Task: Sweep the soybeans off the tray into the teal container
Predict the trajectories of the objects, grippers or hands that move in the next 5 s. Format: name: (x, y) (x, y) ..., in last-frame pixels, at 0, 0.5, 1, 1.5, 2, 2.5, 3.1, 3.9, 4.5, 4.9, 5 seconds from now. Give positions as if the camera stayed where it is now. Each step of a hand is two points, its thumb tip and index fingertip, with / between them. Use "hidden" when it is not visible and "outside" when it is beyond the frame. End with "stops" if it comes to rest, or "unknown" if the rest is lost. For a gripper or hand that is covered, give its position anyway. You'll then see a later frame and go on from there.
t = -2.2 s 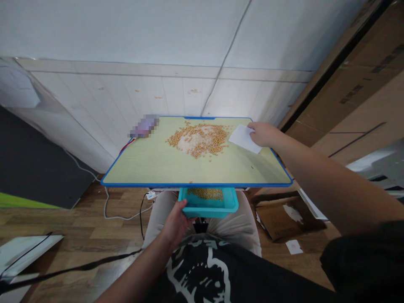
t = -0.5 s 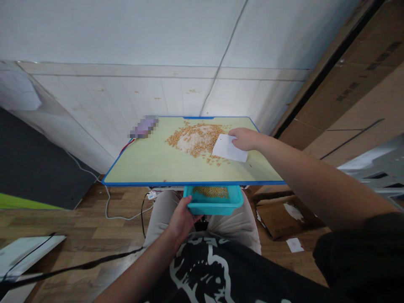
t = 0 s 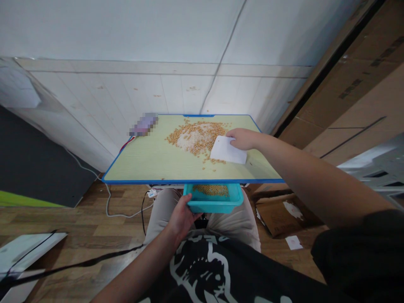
white paper card: (228, 151) (227, 158) (226, 166) (227, 166) (227, 166) (228, 167) (232, 143) (213, 141) (212, 149) (213, 155) (214, 157)
teal plastic container: (213, 197) (213, 196) (213, 197) (213, 197) (213, 197) (213, 198) (212, 197) (206, 199) stops
left hand: (191, 194)/(195, 190) (191, 193)/(195, 190) (190, 193)/(195, 190) (190, 193)/(194, 189) (191, 193)/(195, 190) (192, 193)/(194, 190) (190, 194)/(194, 190) (187, 197)/(191, 192) (184, 197)/(189, 192) stops
right hand: (234, 145)/(225, 145) (231, 152)/(222, 154) (229, 158)/(220, 161) (230, 159)/(223, 162) (230, 159)/(222, 162) (232, 161)/(225, 163) (239, 139)/(231, 139) (218, 137)/(209, 137) (215, 144)/(207, 145) (217, 149)/(209, 152) (217, 150)/(209, 153)

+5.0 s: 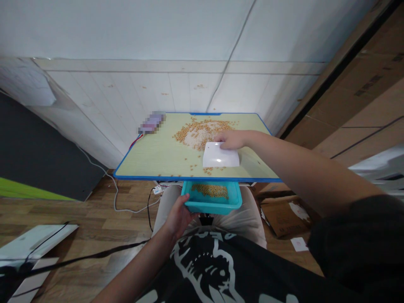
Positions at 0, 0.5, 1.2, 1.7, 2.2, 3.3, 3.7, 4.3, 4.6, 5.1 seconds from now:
white paper card: (221, 155) (223, 164) (224, 164) (225, 164) (224, 153) (224, 158) (217, 155) (205, 157) (206, 158) (205, 164)
teal plastic container: (211, 197) (211, 196) (212, 196) (212, 195) (212, 195) (212, 196) (202, 197) (192, 197) stops
left hand: (189, 193)/(195, 189) (190, 192)/(195, 189) (190, 192)/(196, 188) (191, 192)/(196, 188) (190, 192)/(196, 188) (191, 193)/(196, 189) (181, 198)/(186, 192) (170, 199)/(175, 192) stops
right hand: (224, 148)/(216, 151) (226, 157)/(218, 160) (229, 157)/(219, 161) (230, 158)/(221, 161) (231, 148)/(223, 149) (230, 153)/(221, 153) (223, 150)/(215, 150) (208, 150)/(203, 150) (208, 151)/(203, 150) (206, 156)/(202, 158)

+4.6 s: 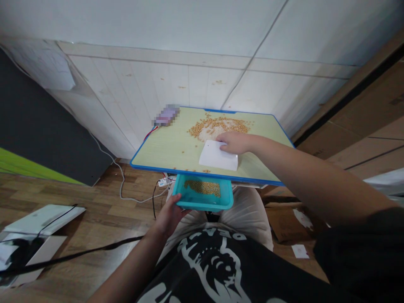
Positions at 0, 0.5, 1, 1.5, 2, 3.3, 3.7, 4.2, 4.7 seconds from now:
white paper card: (219, 156) (218, 161) (219, 161) (218, 154) (211, 136) (197, 150) (193, 152) (180, 153) (151, 155)
teal plastic container: (203, 192) (203, 192) (203, 192) (201, 192) (193, 189) (189, 190) (188, 190) (178, 190) (176, 190)
left hand: (182, 192)/(185, 185) (181, 192)/(187, 186) (182, 192)/(187, 186) (180, 192)/(185, 185) (172, 191)/(178, 185) (167, 187)/(175, 183) (166, 187)/(173, 182) (155, 189)/(163, 185) (153, 190)/(162, 186)
right hand: (222, 148)/(216, 148) (220, 154)/(215, 155) (222, 154)/(216, 154) (223, 148)/(217, 147) (214, 131)/(208, 129) (200, 146)/(196, 147) (197, 149)/(193, 151) (183, 148)/(179, 151) (156, 149)/(150, 152)

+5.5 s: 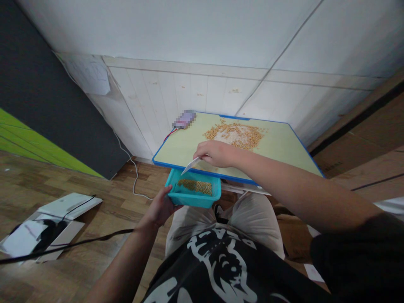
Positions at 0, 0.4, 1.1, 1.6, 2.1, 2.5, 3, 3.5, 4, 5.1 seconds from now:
white paper card: (191, 164) (197, 159) (213, 156) (210, 160) (210, 164) (214, 154) (254, 156) (273, 160) (272, 158) (268, 139)
teal plastic container: (193, 189) (198, 190) (202, 191) (202, 191) (203, 191) (203, 192) (207, 194) (212, 194) (232, 196) (226, 191)
left hand: (174, 185)/(181, 181) (180, 186)/(186, 183) (182, 186)/(188, 183) (183, 186)/(189, 182) (183, 186)/(190, 182) (184, 186)/(190, 183) (186, 191)/(193, 188) (193, 190)/(197, 186) (211, 191)/(213, 187) (207, 181)/(209, 178)
right hand: (201, 158)/(194, 164) (205, 153)/(200, 157) (219, 149)/(212, 151) (215, 153)/(209, 155) (216, 156)/(210, 157) (222, 148)/(216, 148) (259, 155)/(257, 151) (279, 160)/(280, 156) (278, 160)/(280, 156) (275, 137)/(271, 136)

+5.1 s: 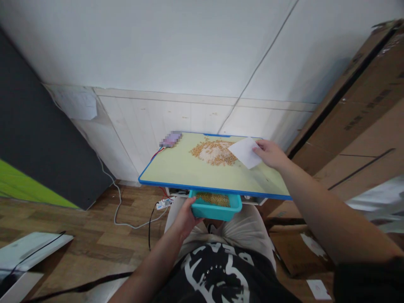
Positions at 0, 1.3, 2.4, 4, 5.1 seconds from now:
white paper card: (246, 152) (212, 154) (216, 150) hidden (238, 184)
right hand: (251, 150)/(248, 150) (219, 150)/(216, 151) (221, 146)/(219, 147) unknown

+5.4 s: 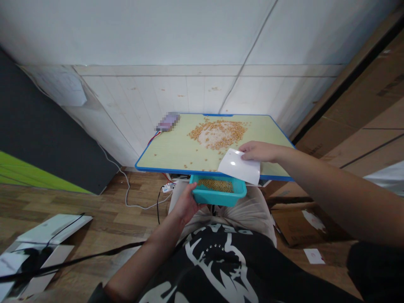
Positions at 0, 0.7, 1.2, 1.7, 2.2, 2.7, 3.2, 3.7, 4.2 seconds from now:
white paper card: (241, 167) (241, 139) (184, 133) (161, 150) (168, 160) (176, 167) (178, 170) (205, 136) (215, 150)
teal plastic container: (218, 190) (213, 190) (188, 190) (182, 187) (182, 186) (183, 186) (186, 186) (193, 188) (189, 189)
pile of soybeans: (218, 134) (208, 133) stops
left hand: (197, 182)/(202, 180) (192, 184)/(197, 181) (168, 190)/(174, 186) (160, 188)/(167, 185) (160, 188)/(167, 185) (161, 187)/(167, 184) (165, 187)/(171, 183) (171, 187)/(178, 183) (168, 185)/(175, 183)
right hand: (244, 160)/(240, 162) (246, 134)/(241, 134) (194, 130)/(189, 133) (168, 144)/(167, 148) (180, 154)/(174, 158) (189, 160)/(183, 164) (192, 163)/(192, 167) (205, 126)/(203, 127) (218, 141)/(216, 143)

